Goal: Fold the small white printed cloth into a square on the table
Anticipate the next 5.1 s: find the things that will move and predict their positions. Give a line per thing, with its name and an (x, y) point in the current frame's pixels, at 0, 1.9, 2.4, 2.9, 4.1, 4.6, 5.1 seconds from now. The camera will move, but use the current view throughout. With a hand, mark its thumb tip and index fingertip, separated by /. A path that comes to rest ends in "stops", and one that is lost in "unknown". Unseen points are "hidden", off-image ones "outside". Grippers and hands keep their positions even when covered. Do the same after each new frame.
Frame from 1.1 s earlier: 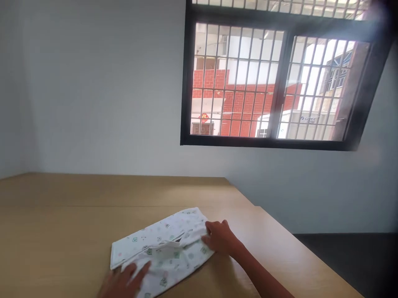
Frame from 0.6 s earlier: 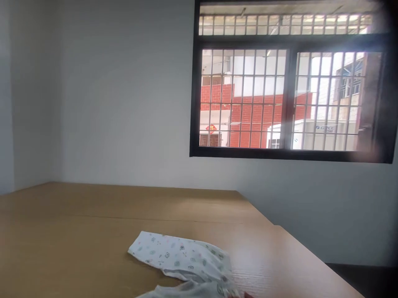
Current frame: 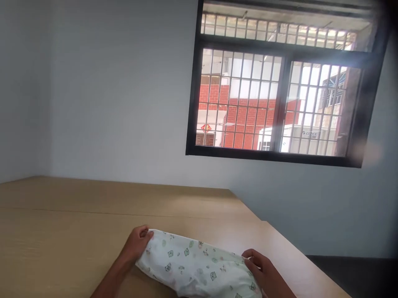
small white printed cloth: (194, 267) (170, 283) (171, 277) (169, 285) hidden outside (173, 259)
left hand: (152, 233)/(149, 239) (157, 252)/(164, 240) (153, 237)/(158, 238) (159, 254)/(161, 249) unknown
right hand: (245, 257)/(242, 264) outside/(197, 270) (172, 241)/(171, 231) (174, 248)/(171, 232) unknown

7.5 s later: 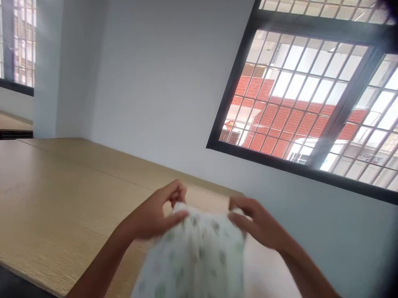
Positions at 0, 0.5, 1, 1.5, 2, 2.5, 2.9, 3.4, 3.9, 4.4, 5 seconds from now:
small white printed cloth: (198, 257) (174, 242) (169, 250) (173, 257) (172, 258) (175, 257) (176, 258) (194, 276) (200, 281) (204, 277) (188, 267)
left hand: (184, 226)/(179, 222) (204, 294)/(200, 276) unknown

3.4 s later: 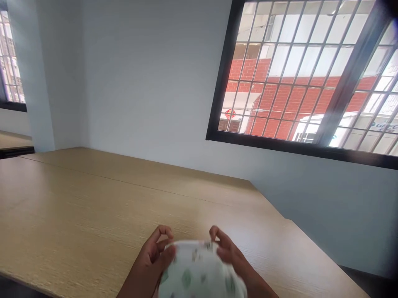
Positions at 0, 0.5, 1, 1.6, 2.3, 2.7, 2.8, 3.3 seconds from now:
small white printed cloth: (199, 272) (209, 274) (213, 270) (195, 262) (186, 253) (183, 252) stops
left hand: (175, 241)/(171, 242) (193, 285)/(194, 254) (206, 294)/(201, 250) (169, 250)/(175, 238) (160, 261)/(169, 240) (165, 254)/(168, 242) (169, 254)/(169, 246) unknown
right hand: (213, 248)/(213, 245) (220, 243)/(207, 233) (223, 252)/(204, 233) (215, 234)/(214, 232) (217, 240)/(210, 233) (209, 245)/(213, 251) (210, 238)/(218, 251) (197, 213)/(207, 225)

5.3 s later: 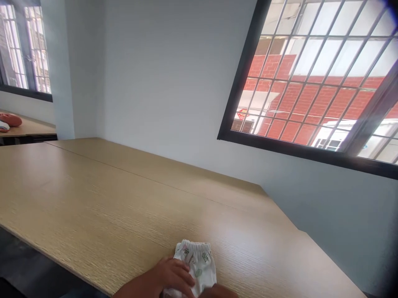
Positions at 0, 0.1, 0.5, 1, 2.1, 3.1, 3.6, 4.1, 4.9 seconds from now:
small white printed cloth: (198, 267) (191, 269) (189, 258) (193, 259) (197, 247) stops
left hand: (183, 294)/(194, 285) (178, 272)/(189, 261) (173, 250)/(179, 228) (186, 276)/(198, 247) outside (197, 286)/(197, 275) (194, 274)/(195, 271) (194, 276)/(191, 280) (194, 262)/(194, 266)

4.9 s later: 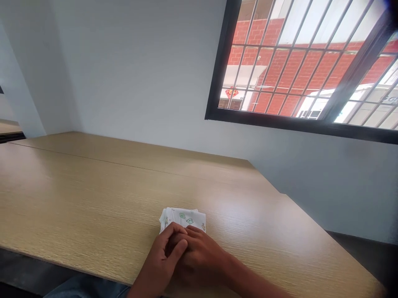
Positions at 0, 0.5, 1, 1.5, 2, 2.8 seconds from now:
left hand: (184, 236)/(185, 238) (187, 244)/(186, 244) (183, 240)/(180, 254) (182, 237)/(183, 230) (187, 241)/(188, 246) (190, 258)/(194, 234)
right hand: (174, 260)/(175, 262) (173, 276)/(174, 271) (165, 279)/(173, 275) (174, 269)/(188, 276) (174, 290)/(184, 292) (174, 274)/(180, 278)

